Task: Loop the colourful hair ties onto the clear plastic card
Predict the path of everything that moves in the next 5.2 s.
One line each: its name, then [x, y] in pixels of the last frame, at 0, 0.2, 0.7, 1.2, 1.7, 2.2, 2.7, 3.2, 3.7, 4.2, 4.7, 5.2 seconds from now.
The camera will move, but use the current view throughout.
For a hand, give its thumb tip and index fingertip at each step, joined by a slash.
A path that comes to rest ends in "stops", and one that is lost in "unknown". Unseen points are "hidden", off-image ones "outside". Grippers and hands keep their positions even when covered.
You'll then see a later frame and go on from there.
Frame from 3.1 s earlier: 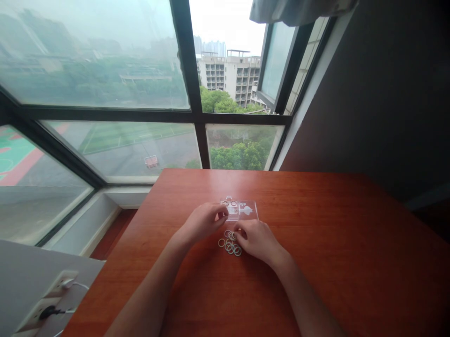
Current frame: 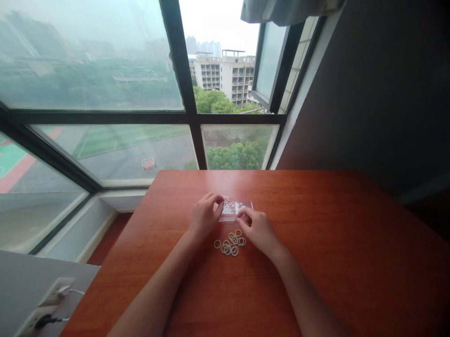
left hand: [223, 204]/[224, 204] [224, 204]/[225, 204] [219, 211]/[222, 213] [216, 237]/[221, 238] [220, 241]/[219, 243] [230, 230]/[229, 231] [217, 214]/[218, 216] [216, 211]/[217, 211] [229, 221]/[230, 224] [223, 217]/[224, 221] [216, 212]/[217, 214] [220, 214]/[222, 216]
right hand: [240, 220]/[238, 221] [240, 221]/[238, 221] [241, 224]/[238, 225] [244, 233]/[243, 235] [241, 238]/[239, 240] [236, 229]/[235, 230] [238, 238]/[236, 240] [238, 248]/[236, 250] [237, 226]/[236, 228] [238, 224]/[237, 225] [230, 246]/[228, 247] [232, 240]/[230, 243]

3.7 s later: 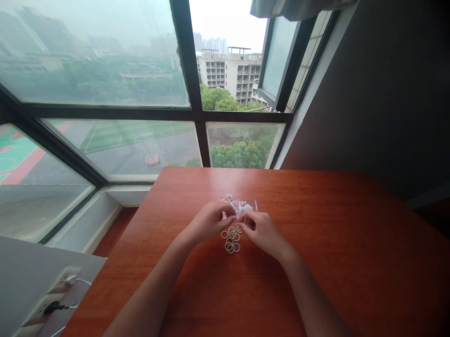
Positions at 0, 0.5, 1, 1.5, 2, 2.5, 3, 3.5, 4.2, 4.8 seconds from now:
left hand: [234, 218]/[234, 221] [227, 214]/[228, 218] [220, 209]/[221, 211] [225, 211]/[226, 214] [235, 221]/[234, 223] [218, 209]/[220, 212] [219, 208]/[221, 210] [222, 210]/[223, 212] [229, 215]/[230, 218] [234, 220]/[234, 224]
right hand: [241, 224]/[240, 226] [242, 222]/[241, 223] [234, 244]/[231, 245] [235, 237]/[233, 240] [237, 221]/[238, 224] [236, 238]/[234, 241] [236, 246]/[233, 248] [239, 242]/[234, 245] [239, 228]/[238, 231] [240, 220]/[240, 221]

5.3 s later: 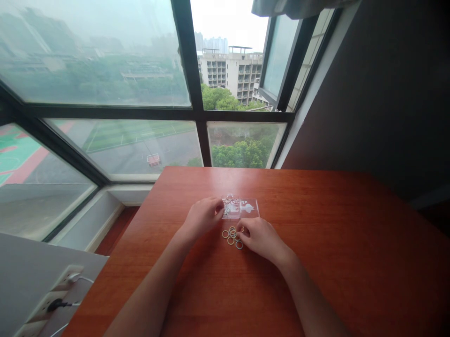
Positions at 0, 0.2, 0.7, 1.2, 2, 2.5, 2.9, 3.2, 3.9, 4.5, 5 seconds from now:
pale blue hair tie: [239, 244] [239, 244] [239, 244] [239, 244] [241, 246] [240, 218] hidden hidden hidden hidden hidden
left hand: [222, 211]/[222, 213] [222, 210]/[222, 211] [230, 213]/[231, 216] [237, 221]/[236, 224] [222, 209]/[223, 212] [237, 220]/[234, 224] [223, 209]/[223, 212] [222, 209]/[223, 210] [228, 231]/[229, 233] [230, 228]/[228, 231] [221, 208]/[222, 210]
right hand: [242, 233]/[239, 235] [243, 234]/[241, 237] [243, 224]/[242, 226] [243, 221]/[241, 221] [245, 242]/[243, 246] [242, 220]/[242, 221] [238, 227]/[234, 223] [239, 232]/[235, 232] [241, 234]/[240, 238] [245, 228]/[242, 230] [244, 227]/[246, 228]

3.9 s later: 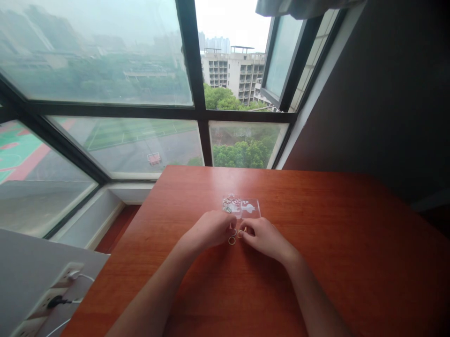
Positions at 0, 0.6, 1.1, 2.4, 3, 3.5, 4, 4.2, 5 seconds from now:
pale hair tie: hidden [242, 230] [242, 230] [242, 230] [242, 230] [243, 230] [243, 215] hidden hidden
left hand: [229, 231]/[230, 233] [231, 227]/[229, 230] [223, 208]/[224, 210] [229, 210]/[232, 210] [234, 213]/[237, 215] [235, 215]/[237, 217] [238, 218]/[240, 221] [236, 216]/[238, 218] [229, 209]/[232, 211]
right hand: [242, 234]/[241, 238] [246, 228]/[243, 230] [245, 228]/[247, 228] [244, 229]/[244, 229] [246, 223]/[246, 225] [246, 228]/[247, 231] [246, 218]/[245, 218] [246, 217]/[244, 217] [245, 235]/[244, 239]

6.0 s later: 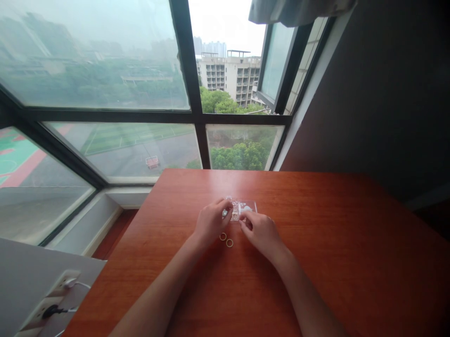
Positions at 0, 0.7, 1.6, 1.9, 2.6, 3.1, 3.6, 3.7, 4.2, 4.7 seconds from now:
left hand: [231, 210]/[232, 212] [225, 213]/[228, 215] [230, 212]/[231, 213] [225, 212]/[227, 214] [221, 233]/[221, 238] [228, 209]/[229, 212] [230, 214]/[224, 195] [230, 221]/[224, 198] [235, 225]/[232, 203] [239, 227]/[234, 205]
right hand: [243, 222]/[241, 222] [236, 240]/[235, 244] [243, 219]/[241, 220] [242, 221]/[241, 222] [244, 219]/[243, 220] [243, 221]/[241, 222] [256, 211]/[258, 207] [254, 213]/[259, 206] [242, 221]/[245, 198] [241, 224]/[240, 204]

